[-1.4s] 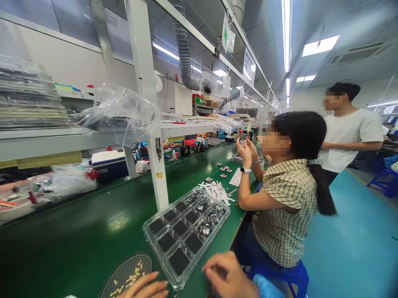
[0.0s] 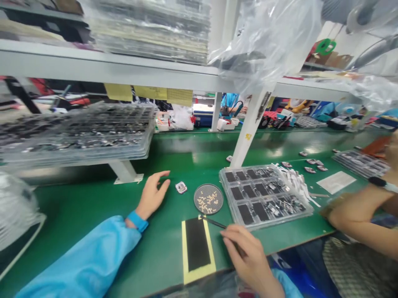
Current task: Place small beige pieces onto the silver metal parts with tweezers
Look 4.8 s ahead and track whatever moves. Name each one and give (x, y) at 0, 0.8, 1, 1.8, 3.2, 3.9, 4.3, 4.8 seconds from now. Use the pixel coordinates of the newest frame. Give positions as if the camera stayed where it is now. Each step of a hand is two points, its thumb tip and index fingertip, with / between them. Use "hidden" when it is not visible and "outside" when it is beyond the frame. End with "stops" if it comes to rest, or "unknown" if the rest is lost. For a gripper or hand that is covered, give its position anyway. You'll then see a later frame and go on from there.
black tweezers: (216, 223) (228, 226) (235, 228) (224, 219) (227, 218) (220, 220) (219, 224) (218, 224)
silver square metal part: (181, 188) (181, 195) (188, 214) (192, 222) stops
left hand: (168, 182)/(169, 175) (189, 200)/(184, 187) (195, 210)/(190, 204) (199, 215)/(199, 216) (198, 218)/(197, 215) (197, 216)/(197, 214) stops
right hand: (232, 242)/(225, 236) (222, 228)/(220, 224) (223, 233)/(222, 228) (214, 224)/(216, 220) (215, 219)/(218, 217) (208, 221)/(209, 219) (208, 223)/(207, 220) (207, 224)/(206, 221)

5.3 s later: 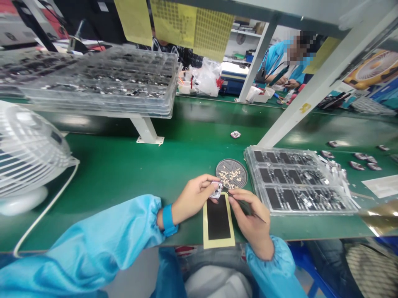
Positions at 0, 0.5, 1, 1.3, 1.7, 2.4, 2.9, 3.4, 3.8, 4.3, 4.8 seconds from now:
black tweezers: (245, 205) (247, 209) (247, 210) (248, 210) (249, 211) (253, 206) (251, 204) (251, 204) (246, 199) (247, 200) (313, 194)
right hand: (232, 201)/(234, 198) (233, 202)/(234, 200) (233, 201)/(234, 201) (232, 200)/(235, 201) (233, 202)/(236, 202) (238, 202)/(243, 201) (237, 202)/(240, 199) (237, 201)/(239, 199) (234, 199)/(237, 197) (235, 198)/(238, 199) (302, 188)/(281, 187)

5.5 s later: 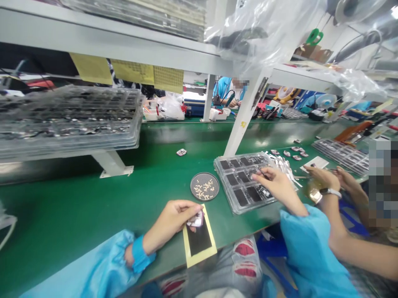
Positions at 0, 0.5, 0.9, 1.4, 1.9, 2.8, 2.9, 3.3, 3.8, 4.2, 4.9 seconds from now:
black tweezers: (264, 175) (217, 211) (216, 206) (214, 204) (212, 203) (213, 205) (216, 203) (216, 201) (208, 209) (206, 199) (228, 207)
silver square metal part: (195, 218) (195, 209) (197, 208) (197, 208) (199, 206) (200, 208) (198, 209) (198, 209) (193, 209) (193, 205) (158, 181)
silver square metal part: (182, 152) (182, 152) (182, 152) (182, 152) (182, 152) (182, 152) (182, 152) (182, 152) (182, 152) (182, 152) (158, 155)
small dark electronic module: (257, 173) (196, 220) (196, 211) (197, 208) (199, 206) (200, 208) (198, 209) (198, 209) (193, 209) (193, 205) (158, 181)
left hand: (204, 204)/(203, 212) (197, 204)/(203, 201) (202, 216)/(204, 200) (202, 214)/(204, 200) (203, 214)/(204, 202) (201, 213)/(203, 208) (200, 213)/(203, 207) (198, 213)/(202, 205) (197, 214)/(202, 206) (194, 209)/(198, 202) (164, 157)/(160, 155)
right hand: (252, 174)/(256, 175) (205, 217)/(208, 222) (204, 207)/(211, 220) (203, 206)/(211, 219) (198, 211)/(203, 205) (197, 211)/(205, 212) (204, 205)/(206, 205) (207, 203)/(206, 205) (202, 212)/(200, 210) (199, 201)/(201, 203) (221, 209)/(221, 211)

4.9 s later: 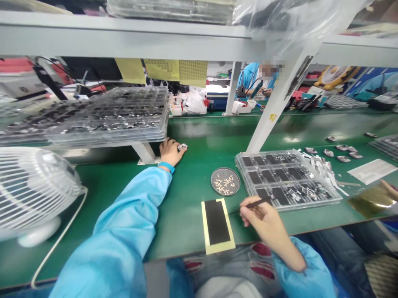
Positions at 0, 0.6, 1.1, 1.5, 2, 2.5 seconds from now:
black tweezers: (250, 205) (234, 196) (236, 195) (238, 201) (236, 204) (236, 208)
silver square metal part: (183, 172) (160, 153) stops
silver square metal part: (182, 147) (203, 207) (202, 204) (202, 204) (203, 203) (211, 204)
small dark electronic module: (183, 172) (160, 153) stops
left hand: (188, 149)/(184, 148) (214, 198)/(216, 199) (210, 206)/(213, 203) stops
right hand: (242, 206)/(242, 208) (224, 196)/(226, 196) (227, 196)/(229, 197) (226, 202)/(226, 202) (223, 204)/(222, 203) (222, 208)/(221, 205)

